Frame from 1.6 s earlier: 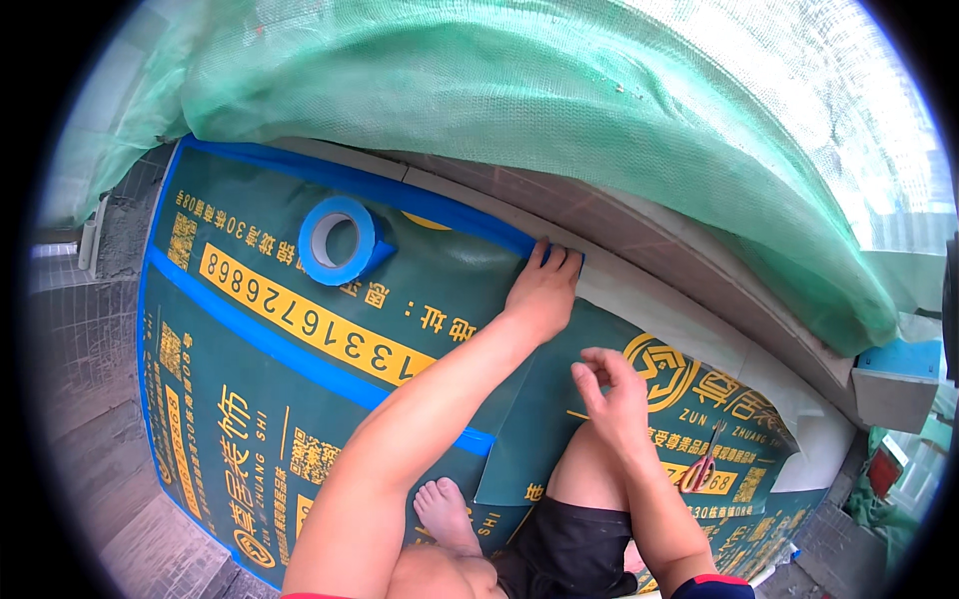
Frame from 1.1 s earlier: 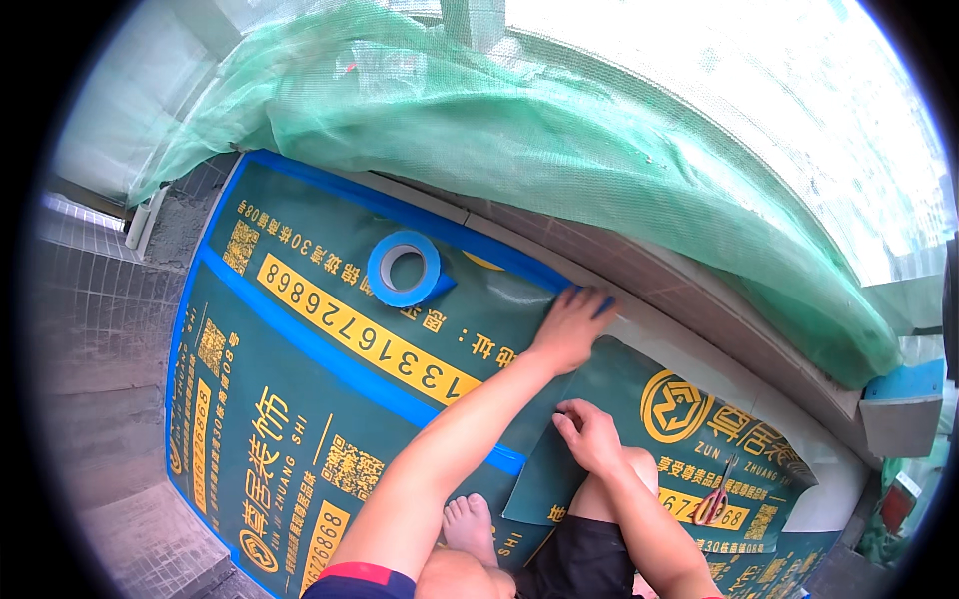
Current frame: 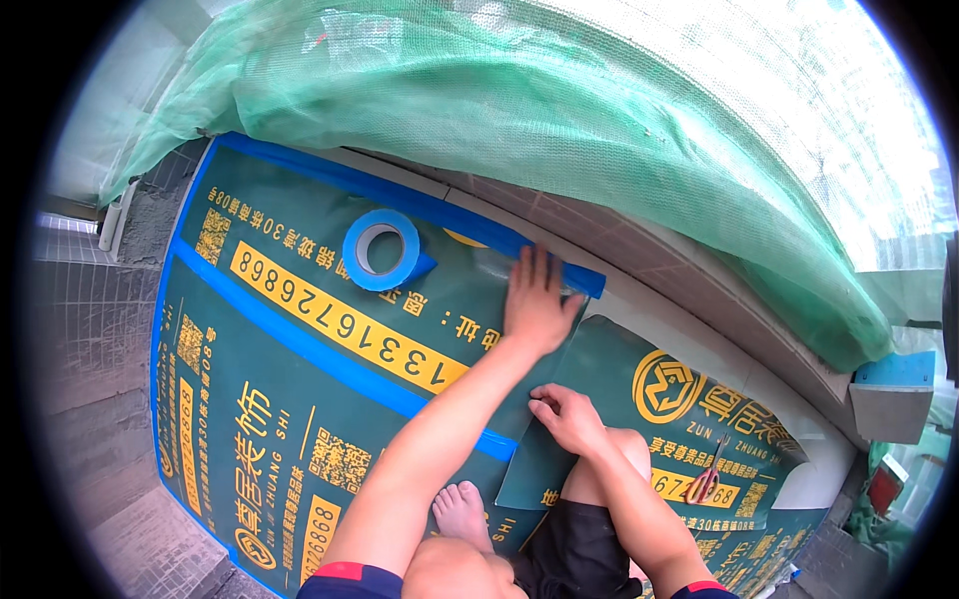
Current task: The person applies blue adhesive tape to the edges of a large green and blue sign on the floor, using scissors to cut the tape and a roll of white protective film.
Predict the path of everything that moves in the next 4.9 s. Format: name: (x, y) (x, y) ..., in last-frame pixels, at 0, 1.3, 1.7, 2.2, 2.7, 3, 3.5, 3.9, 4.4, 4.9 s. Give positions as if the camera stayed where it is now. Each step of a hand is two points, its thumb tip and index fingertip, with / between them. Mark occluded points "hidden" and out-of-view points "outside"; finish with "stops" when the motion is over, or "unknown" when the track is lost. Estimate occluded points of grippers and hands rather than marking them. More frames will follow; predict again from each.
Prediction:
cut piece of green printed protective sheet: (667, 434) (677, 440) (684, 429) (678, 433) (680, 420) (672, 414) (663, 412) (655, 405) (663, 405) (665, 420)
left hand: (577, 295)/(553, 256) (524, 466)/(524, 449) (535, 457)/(532, 445) (491, 442)/(490, 440) (438, 429)/(437, 426) (441, 428)/(445, 424) (454, 439)/(451, 434) (460, 435)/(454, 430) (472, 449)/(463, 446) (427, 266)/(404, 240)
right hand: (535, 405)/(538, 395) (693, 378)/(717, 355) (706, 358)/(711, 355) (712, 466)/(736, 455) (742, 494)/(753, 500) (741, 510)/(739, 512) (746, 501)/(740, 503) (750, 500)/(743, 503) (765, 492)/(770, 492) (743, 518)/(744, 515)

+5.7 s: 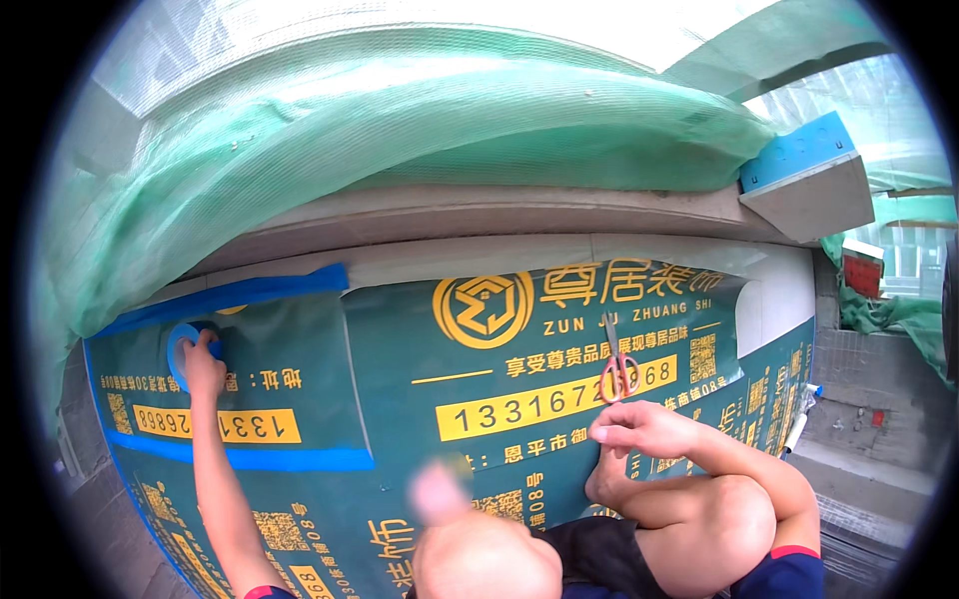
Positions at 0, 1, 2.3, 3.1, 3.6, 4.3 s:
blue tape roll: (193, 349) (461, 373) (572, 365) (612, 318) (621, 343) (642, 344)
cut piece of green printed protective sheet: (562, 364) (562, 364) (585, 345) (568, 373) (578, 361) (596, 354)
left hand: (206, 363)/(207, 340) (466, 443)/(476, 414) (573, 415)/(581, 389) (619, 369)/(613, 336) (624, 387)/(623, 358) (641, 391)/(642, 371)
right hand: (597, 435)/(599, 445) (589, 290)/(594, 254) (660, 282)/(673, 249) (637, 292)/(632, 260) (678, 289)/(683, 258) (689, 302)/(690, 282)

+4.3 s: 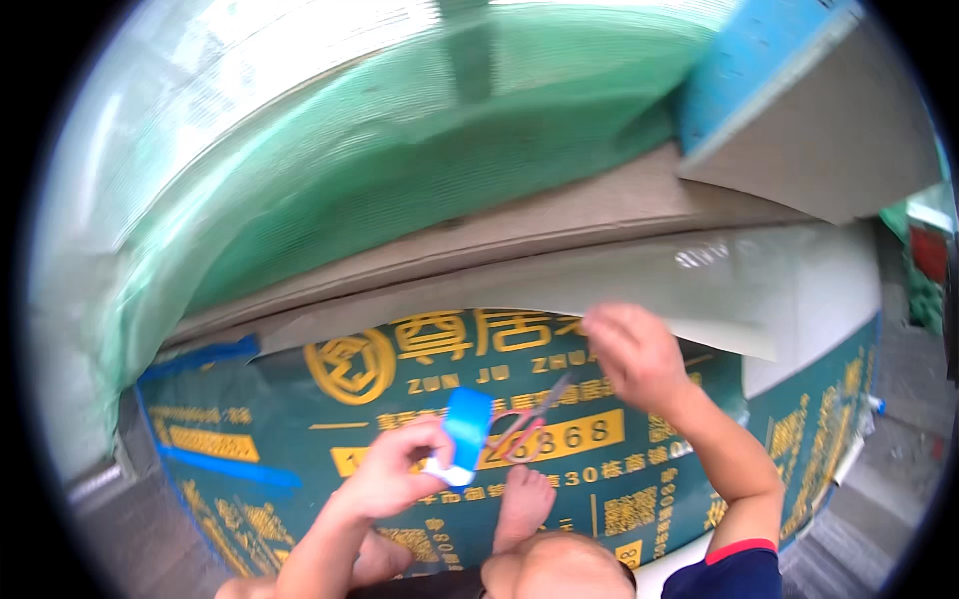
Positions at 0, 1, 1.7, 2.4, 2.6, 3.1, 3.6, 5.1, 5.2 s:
blue tape roll: (466, 431) (341, 537) (413, 511) (417, 473) (433, 429) (439, 433) (439, 447) (372, 505) (380, 501)
cut piece of green printed protective sheet: (509, 404) (502, 400) (507, 396) (499, 396) (499, 396) (499, 396) (503, 389) (525, 448) (539, 431)
left hand: (449, 488)/(443, 469) (338, 580)/(338, 570) (387, 552)/(392, 542) (408, 521)/(403, 507) (440, 469)/(425, 462) (430, 428)/(412, 432) (399, 429)/(395, 422) (326, 510)/(307, 499) (331, 507)/(312, 494)
right hand: (603, 354)/(596, 328) (317, 382)/(304, 340) (655, 277)/(678, 247) (752, 310)/(765, 301) (516, 470)/(532, 404) (449, 485)/(448, 415) (574, 300)/(578, 286) (454, 351)/(460, 300) (478, 344)/(487, 293)

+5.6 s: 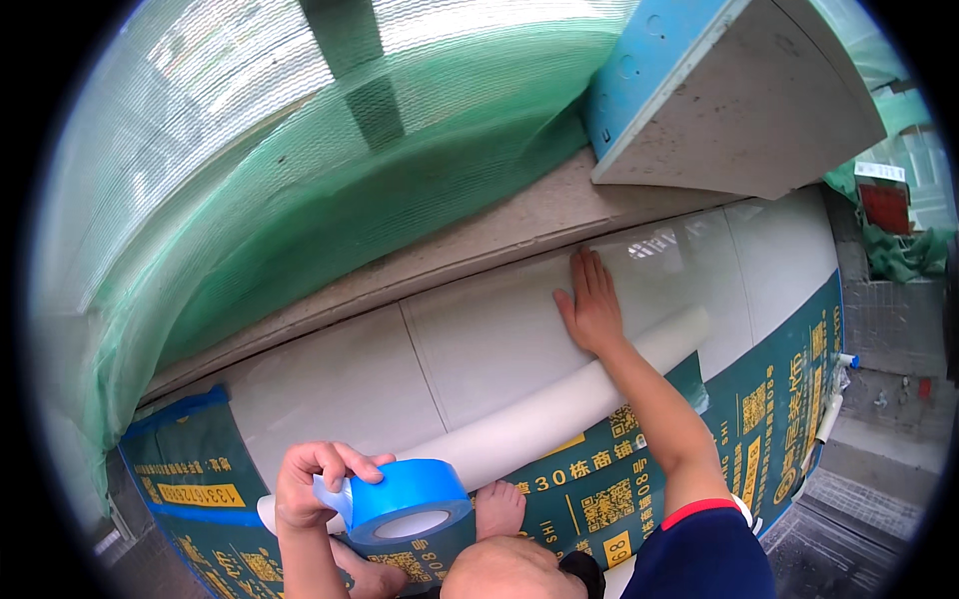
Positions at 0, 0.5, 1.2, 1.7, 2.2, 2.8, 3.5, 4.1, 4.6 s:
blue tape roll: (406, 502) (435, 489) (415, 506) (429, 560) (406, 534) (405, 453) (398, 353) (387, 338) (388, 332)
cut piece of green printed protective sheet: (502, 442) (502, 442) (502, 442) (488, 442) (461, 409) (437, 410) stops
left hand: (349, 495)/(331, 488) (377, 479)/(356, 471) (353, 513)/(344, 500) (381, 549)/(375, 548) (375, 531)/(364, 513) (353, 418)/(355, 415) (238, 394)/(240, 394) (242, 379)/(240, 388) (242, 381)/(233, 388)
right hand: (560, 295)/(580, 256) (640, 252)/(663, 231) (771, 390)/(776, 393) (599, 415)/(593, 410) (537, 330)/(541, 303) (424, 502)/(408, 464) (361, 379)/(397, 354) (352, 356)/(388, 337) (351, 349)/(388, 329)

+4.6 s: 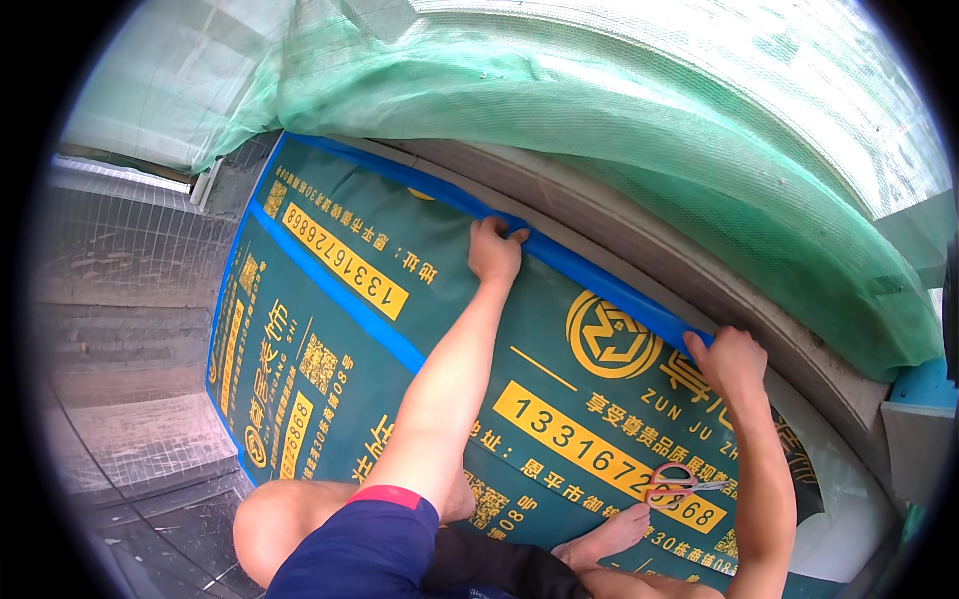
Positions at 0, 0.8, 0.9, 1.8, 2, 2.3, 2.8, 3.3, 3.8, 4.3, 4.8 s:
blue tape roll: (725, 356) (717, 349) (718, 350) (734, 369) (791, 427) (815, 441) (825, 458) (811, 482) (842, 466) (836, 459) (831, 459)
left hand: (522, 235)/(504, 230) (510, 214)/(496, 212) (519, 225)/(497, 213) (658, 362)/(636, 293) (654, 357)/(628, 287) (655, 357)/(629, 287) (650, 355)/(626, 286) (644, 352)/(622, 284) (650, 355)/(628, 287) (653, 355)/(631, 287) (674, 366)/(650, 307)
right hand: (691, 338)/(719, 351) (687, 335)/(714, 347) (687, 334)/(714, 346) (698, 364)/(717, 365) (765, 414)/(782, 414) (791, 423)/(809, 431) (805, 439)/(817, 453) (803, 493)/(812, 489) (821, 449)/(837, 466) (815, 436)/(839, 433) (810, 435)/(838, 428)

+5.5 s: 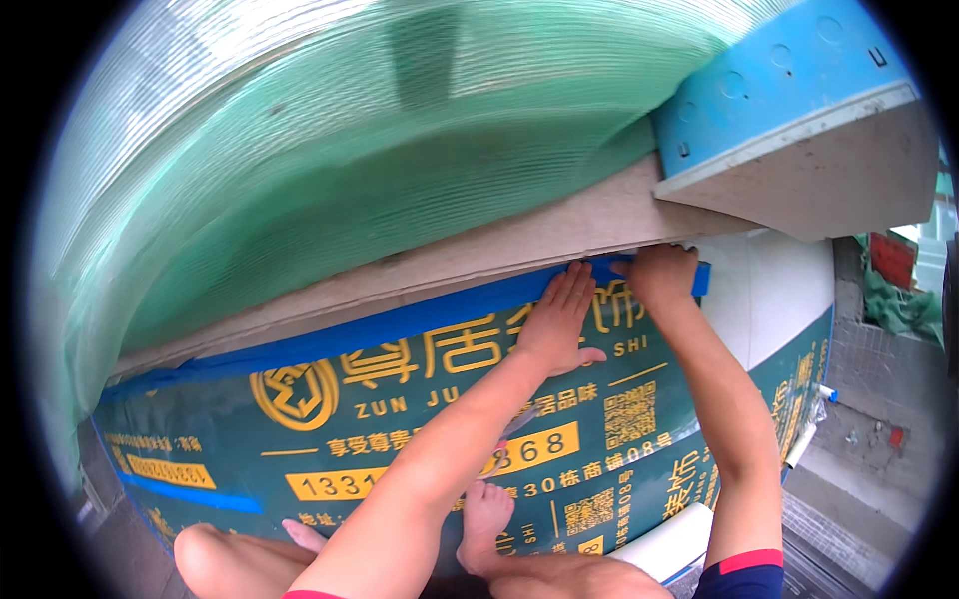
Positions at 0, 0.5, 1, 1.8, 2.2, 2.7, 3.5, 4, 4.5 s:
blue tape roll: (674, 274) (740, 269) (731, 258) (731, 269) (726, 273) (720, 281) stops
right hand: (617, 270)/(643, 255) (693, 276)/(721, 269) (679, 258)/(701, 248) (691, 256)/(698, 247) (691, 258)/(691, 248) (677, 258)/(680, 256) (678, 257)/(683, 257) stops

